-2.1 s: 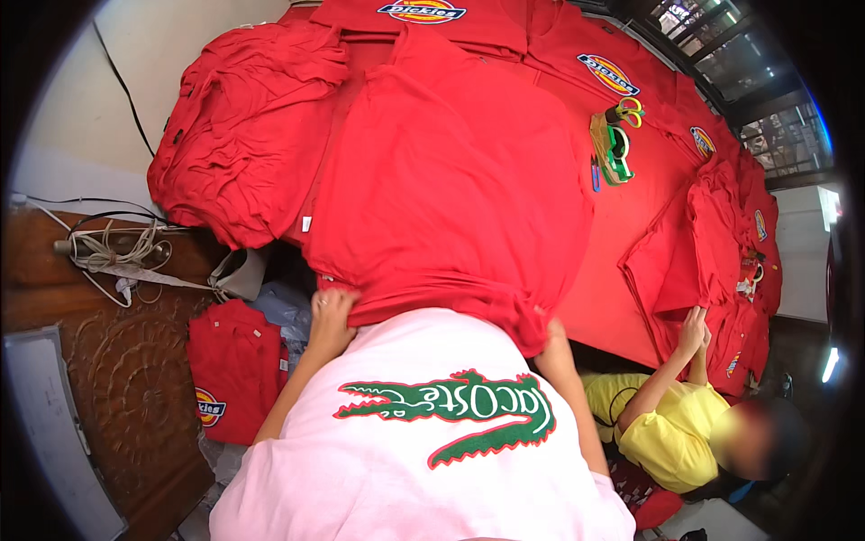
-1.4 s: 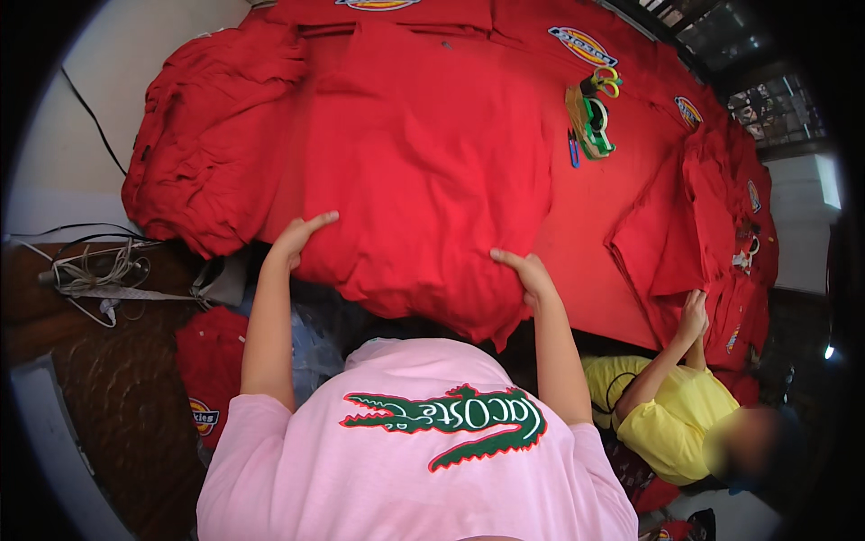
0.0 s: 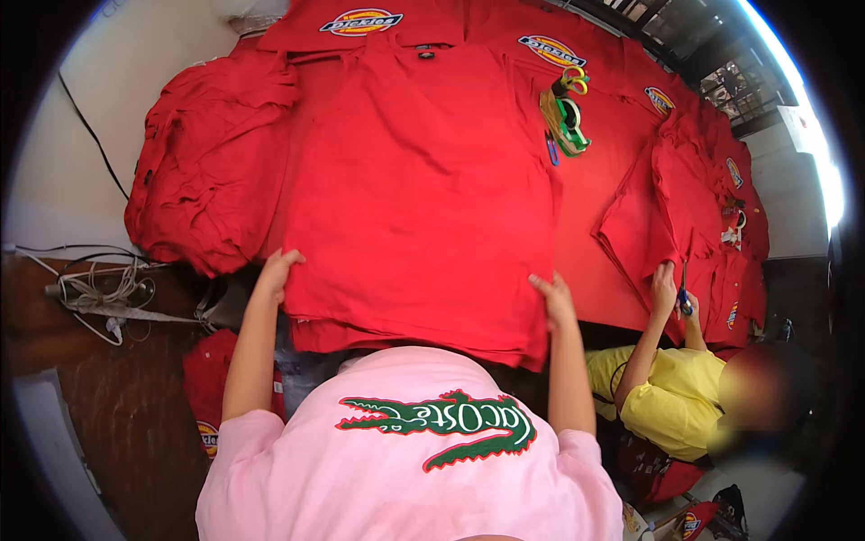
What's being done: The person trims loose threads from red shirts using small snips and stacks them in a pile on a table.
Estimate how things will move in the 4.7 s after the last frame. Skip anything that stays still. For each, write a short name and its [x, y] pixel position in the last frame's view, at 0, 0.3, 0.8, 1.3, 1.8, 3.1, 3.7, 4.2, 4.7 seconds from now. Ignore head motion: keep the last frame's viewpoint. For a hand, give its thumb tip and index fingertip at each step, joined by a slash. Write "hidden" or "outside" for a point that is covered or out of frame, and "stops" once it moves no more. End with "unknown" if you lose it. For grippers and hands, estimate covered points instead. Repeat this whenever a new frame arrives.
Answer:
stack of red sleeveless shirts: [423, 196] [427, 212] [433, 201] [417, 181] [425, 162] stops
left hand: [302, 257]/[304, 248] [300, 281]/[303, 267] [340, 271]/[328, 242] [401, 186]/[396, 148] [382, 80]/[377, 74] [347, 148]/[359, 135] [352, 149]/[356, 135] [399, 94]/[405, 85] [391, 88]/[388, 81]
right hand: [532, 276]/[535, 266] [518, 316]/[517, 301] [542, 304]/[554, 290] [455, 196]/[473, 161] [512, 110]/[533, 98] [534, 199]/[526, 192] [534, 179]/[529, 173] [504, 106]/[505, 89] [510, 107]/[514, 103]

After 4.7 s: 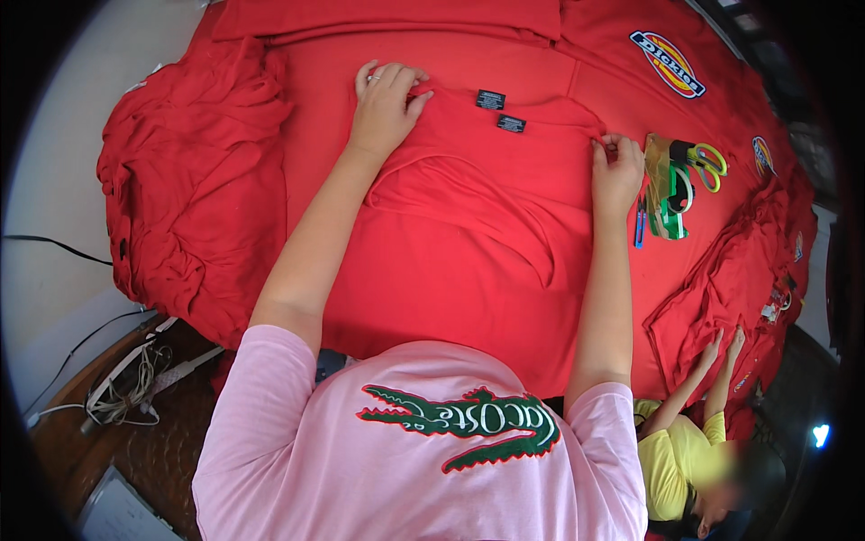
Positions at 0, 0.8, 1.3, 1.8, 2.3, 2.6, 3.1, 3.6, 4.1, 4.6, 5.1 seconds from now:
stack of red sleeveless shirts: [470, 227] [455, 242] [461, 235] [465, 229] [463, 233] [454, 243] [456, 241] [452, 240] [453, 243] [462, 231] [463, 226]
left hand: [428, 93]/[422, 83] [360, 208]/[371, 204] [349, 139]/[364, 122] [404, 92]/[411, 67] [375, 120]/[375, 113] [344, 214]/[344, 207] [346, 216]/[347, 207] [344, 246]/[342, 242] [330, 209]/[331, 200] [393, 84]/[386, 73] [375, 76]/[368, 77]
right hand: [599, 144]/[606, 142] [577, 271]/[574, 266] [620, 186]/[623, 172] [582, 131]/[588, 122] [601, 245]/[605, 243] [569, 273]/[570, 276] [568, 269]/[569, 272] [572, 297]/[555, 268] [609, 254]/[606, 236] [588, 129]/[603, 128] [612, 129]/[618, 133]

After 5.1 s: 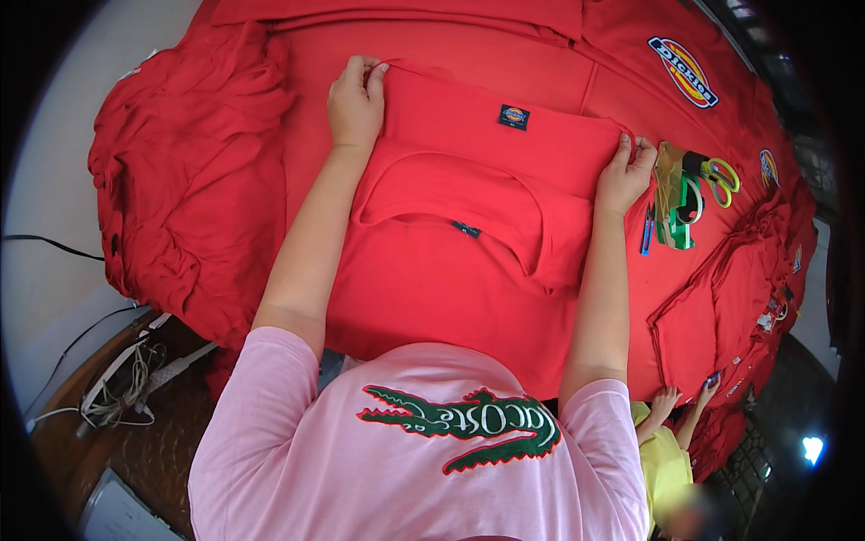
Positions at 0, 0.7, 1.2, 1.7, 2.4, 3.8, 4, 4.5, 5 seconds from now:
stack of red sleeveless shirts: [470, 227] [475, 230] [468, 228] [467, 227] [469, 230] [466, 249] [470, 248] [483, 237] [489, 239]
left hand: [383, 66]/[376, 68] [453, 99]/[453, 74] [503, 94]/[497, 88] [504, 93]/[497, 86] [505, 90]/[497, 86] [354, 217]/[362, 206] [357, 171]/[361, 158] [472, 100]/[473, 81] [469, 99]/[474, 84]
right hand: [626, 135]/[631, 139] [592, 133]/[599, 123] [514, 164]/[507, 142] [508, 158]/[503, 139] [607, 130]/[616, 131] [587, 266]/[585, 260] [623, 227]/[621, 223] [621, 167]/[638, 145] [675, 245]/[680, 243]

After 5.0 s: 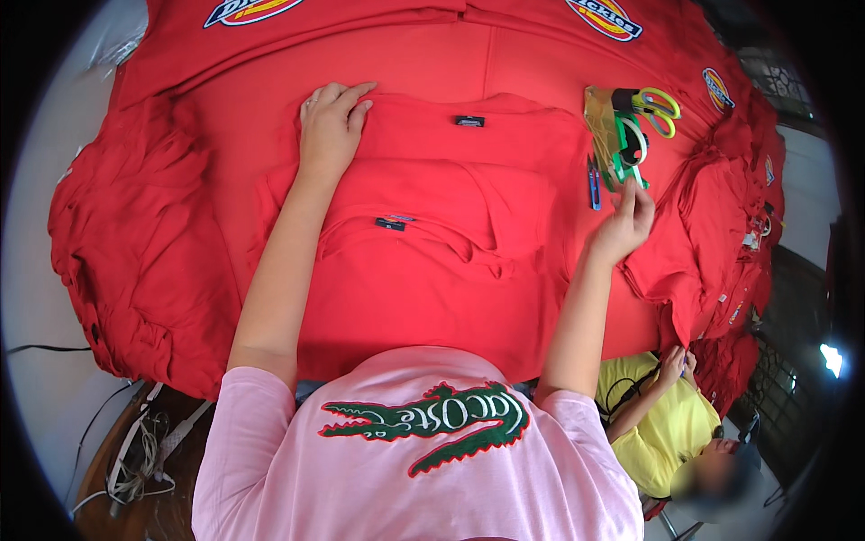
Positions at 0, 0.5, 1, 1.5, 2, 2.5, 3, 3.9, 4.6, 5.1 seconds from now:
stack of red sleeveless shirts: [426, 237] [426, 236] [417, 249] [414, 253] [411, 235] [411, 238] [410, 249] [407, 244] [400, 259] [399, 275]
left hand: [370, 105]/[371, 88] [365, 106]/[360, 88] [314, 242]/[323, 233] [327, 240]/[331, 224] [319, 104]/[307, 86] [295, 139]/[286, 135] [289, 229]/[285, 225] [323, 121]/[317, 110] [288, 171]/[286, 161] [293, 243]/[296, 237]
right hand: [626, 190]/[632, 187] [574, 125]/[579, 106] [563, 268]/[560, 267] [563, 256]/[561, 253] [522, 111]/[539, 88] [554, 143]/[561, 131] [547, 228]/[545, 226] [503, 130]/[513, 118] [542, 180]/[545, 168] [524, 246]/[521, 238]

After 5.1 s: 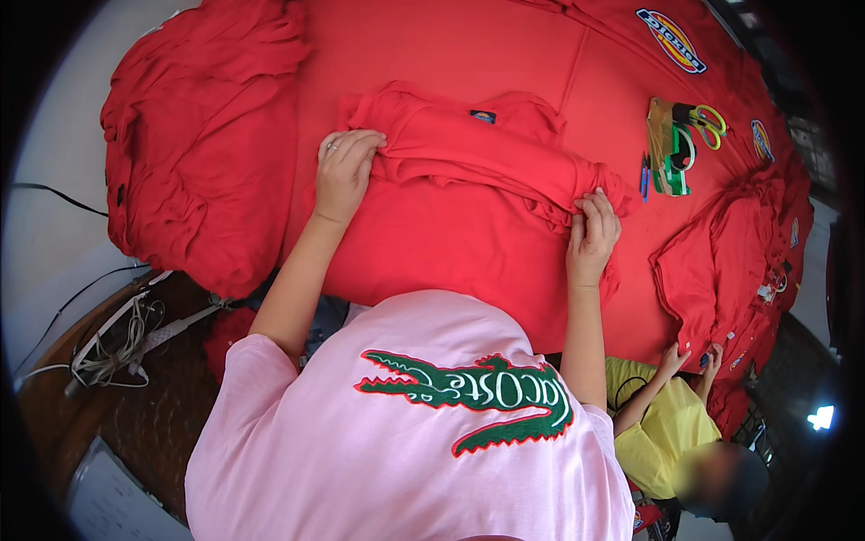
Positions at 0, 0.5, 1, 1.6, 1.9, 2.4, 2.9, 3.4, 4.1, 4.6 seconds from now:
left hand: [374, 147]/[379, 141] [411, 148]/[406, 128] [416, 228]/[410, 203] [452, 114]/[448, 96] [428, 77]/[417, 86] [407, 91]/[390, 93] [373, 231]/[367, 227] [369, 244]/[355, 251] [462, 125]/[462, 113] [406, 79]/[390, 94]
right hand: [579, 213]/[579, 203] [564, 205]/[570, 197] [548, 204]/[552, 203] [536, 131]/[547, 132] [548, 119]/[564, 128] [588, 149]/[606, 151] [561, 250]/[572, 260] [553, 267]/[568, 288] [505, 133]/[512, 125] [579, 136]/[586, 156]

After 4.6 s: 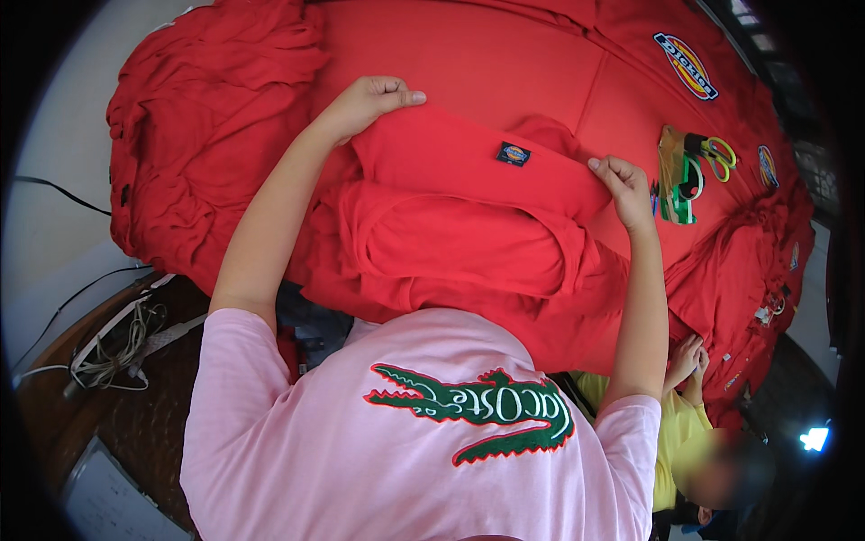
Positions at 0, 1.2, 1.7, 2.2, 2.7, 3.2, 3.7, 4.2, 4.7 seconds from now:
stack of red sleeveless shirts: [466, 230] [467, 240] [458, 241] [460, 240] [462, 246] [457, 275] [458, 272] [453, 289] [468, 264]
left hand: [423, 97]/[406, 111] [391, 245]/[379, 239] [429, 127]/[431, 114] [409, 140]/[400, 117] [385, 121]/[385, 120] [345, 204]/[337, 195] [345, 265]/[348, 252] [364, 330]/[356, 324] [357, 333]/[364, 320]
right hand: [591, 163]/[597, 182] [564, 233]/[570, 220] [551, 129]/[572, 122] [578, 131]/[583, 138] [628, 173]/[627, 169] [614, 251]/[613, 244] [570, 301]/[565, 296] [569, 333]/[566, 331] [550, 350]/[557, 340]

